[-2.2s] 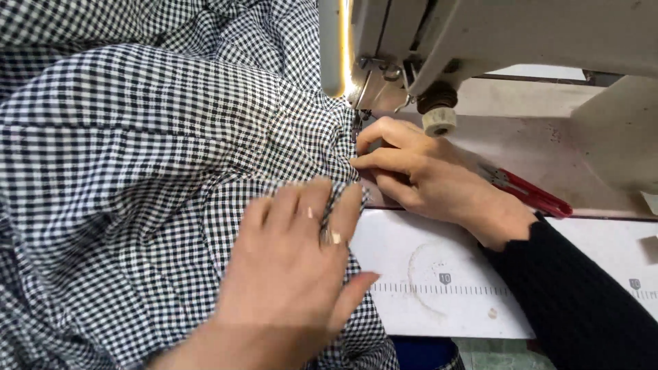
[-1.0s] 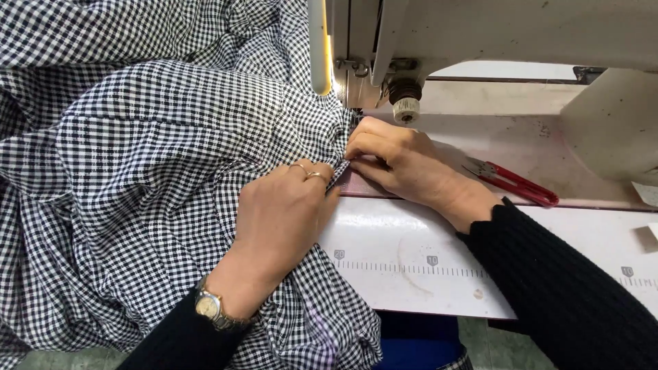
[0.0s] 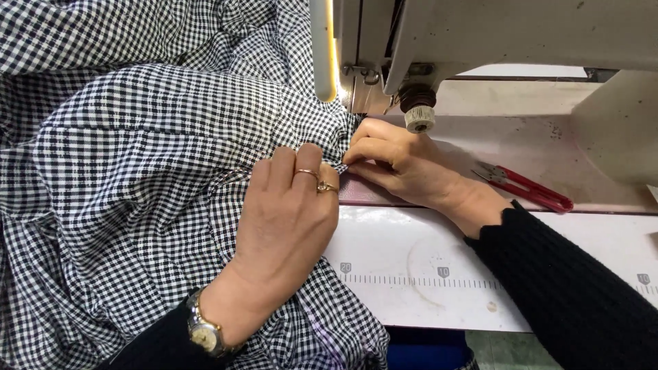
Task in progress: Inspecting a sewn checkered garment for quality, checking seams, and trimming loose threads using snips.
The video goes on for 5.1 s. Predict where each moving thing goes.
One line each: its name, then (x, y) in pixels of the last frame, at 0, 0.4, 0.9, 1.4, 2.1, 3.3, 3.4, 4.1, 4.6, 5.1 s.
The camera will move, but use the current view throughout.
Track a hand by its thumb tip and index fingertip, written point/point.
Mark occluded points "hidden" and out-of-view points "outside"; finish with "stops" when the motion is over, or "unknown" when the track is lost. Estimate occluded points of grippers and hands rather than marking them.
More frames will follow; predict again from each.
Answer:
black and white checkered garment: (175, 170) (181, 166) (182, 158) (184, 157) stops
left hand: (305, 169)/(316, 198) (306, 174)/(308, 186) (311, 150)/(295, 183) (315, 153)/(311, 174) (322, 153)/(311, 176) (331, 175)/(323, 171) (330, 173)/(316, 174) (306, 172)/(313, 176) (300, 168)/(304, 185) (338, 172)/(324, 176)
right hand: (349, 167)/(347, 166) (347, 174)/(342, 160) (352, 166)/(338, 153) (344, 167)/(336, 161) (344, 165)/(336, 160) (342, 164)/(337, 163) (345, 163)/(341, 163) (346, 162)/(347, 165) stops

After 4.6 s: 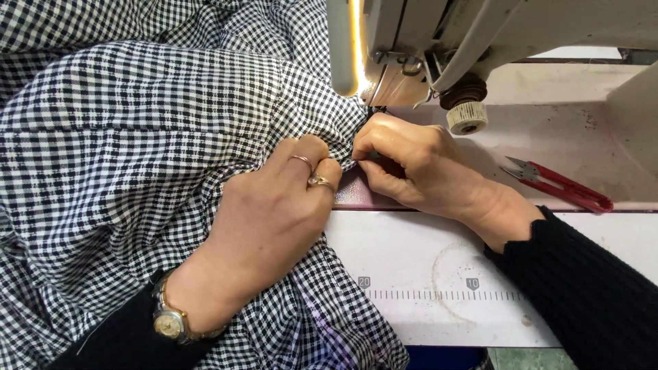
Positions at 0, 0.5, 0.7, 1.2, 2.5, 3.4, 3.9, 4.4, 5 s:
black and white checkered garment: (175, 164) (175, 162) (177, 162) (180, 162) (179, 158) (186, 155) (187, 141) (184, 143) (188, 149)
left hand: (308, 169)/(314, 188) (350, 169)/(333, 173) (345, 169)/(337, 162) (344, 169)/(336, 162) (343, 174)/(330, 161) (357, 189)/(335, 218) (352, 245)/(342, 165) (352, 216)/(354, 154) (360, 209)/(358, 151)
right hand: (363, 158)/(361, 159) (360, 162)/(360, 162) (356, 159)/(354, 157) (365, 160)/(356, 152) (355, 167)/(351, 162) (372, 195)/(369, 196) (386, 206)/(361, 203) (380, 198)/(358, 197) (381, 201)/(374, 207)

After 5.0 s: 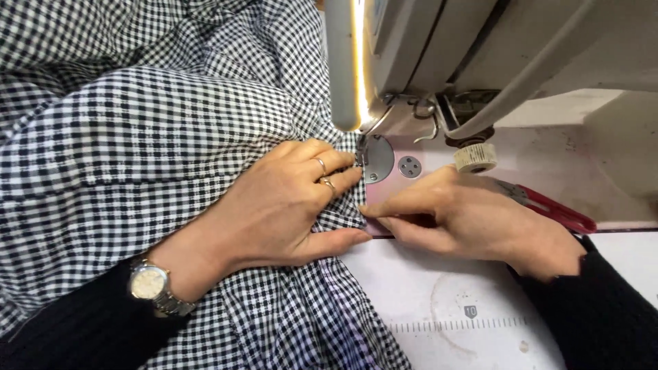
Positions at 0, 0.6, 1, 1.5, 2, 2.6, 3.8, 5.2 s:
black and white checkered garment: (175, 175) (183, 166) (196, 159) (188, 161) (181, 165) (184, 179) (146, 249) (163, 226)
left hand: (366, 238)/(359, 173) (368, 249)/(351, 209) (365, 244)/(355, 209) (366, 243)/(359, 193) (370, 236)/(354, 194) (362, 248)/(364, 181) (326, 279)/(340, 266) (362, 237)/(350, 218)
right hand: (385, 226)/(377, 231) (384, 231)/(398, 246) (405, 216)/(405, 230) (389, 231)/(402, 247) (384, 229)/(395, 244) (389, 213)/(370, 203) (379, 217)/(378, 216) (380, 209)/(369, 214)

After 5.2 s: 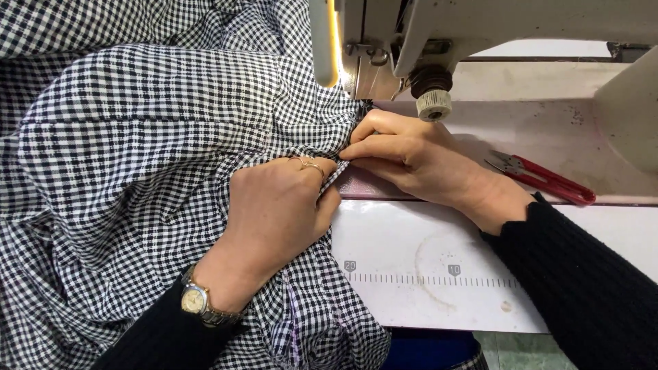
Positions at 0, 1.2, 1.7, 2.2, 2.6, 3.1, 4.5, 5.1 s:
black and white checkered garment: (175, 164) (182, 163) (184, 164) (185, 166) (188, 164) (189, 159) (177, 122) (187, 124)
left hand: (338, 183)/(331, 169) (342, 170)/(314, 191) (335, 171)/(316, 190) (335, 172)/(330, 170) (341, 169)/(324, 174) (350, 203)/(338, 205) (326, 196)/(347, 147) (326, 191)/(343, 155)
right hand: (353, 158)/(343, 162) (355, 157)/(349, 161) (351, 163)/(343, 157) (352, 166)/(335, 158) (352, 164)/(346, 161) (368, 196)/(342, 187) (357, 184)/(345, 194) (359, 182)/(362, 199)

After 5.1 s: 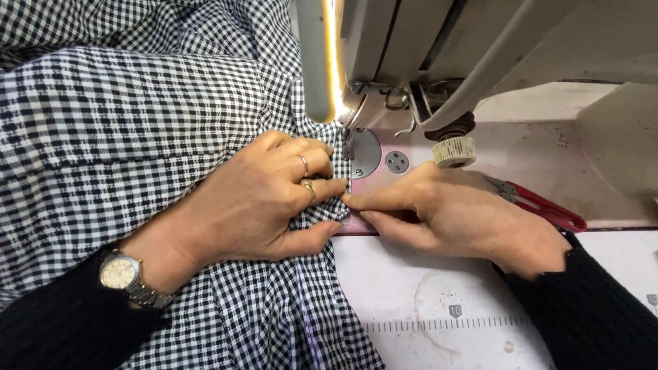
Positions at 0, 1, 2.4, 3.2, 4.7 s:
black and white checkered garment: (164, 159) (48, 191) outside outside outside
left hand: (337, 230)/(343, 187) (316, 192)/(313, 151) outside outside outside
right hand: (365, 220)/(365, 231) (338, 169)/(313, 152) outside outside outside

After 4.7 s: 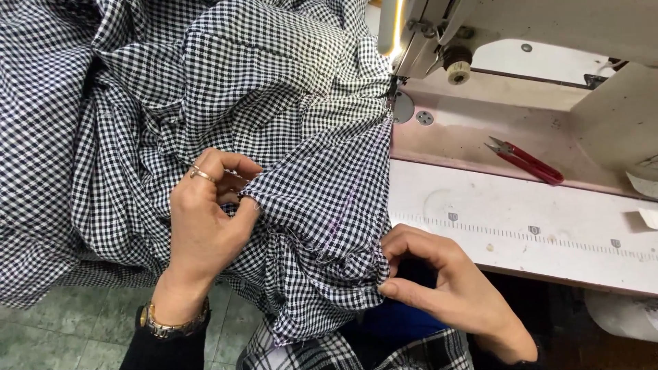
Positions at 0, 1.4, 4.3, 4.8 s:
black and white checkered garment: (216, 134) (219, 149) (257, 66) (244, 68)
left hand: (246, 195)/(254, 174) (327, 266)/(327, 232) (414, 146)/(390, 97) (344, 111)/(369, 111)
right hand: (379, 285)/(386, 271) (375, 275)/(378, 269) outside (526, 157)/(510, 124)

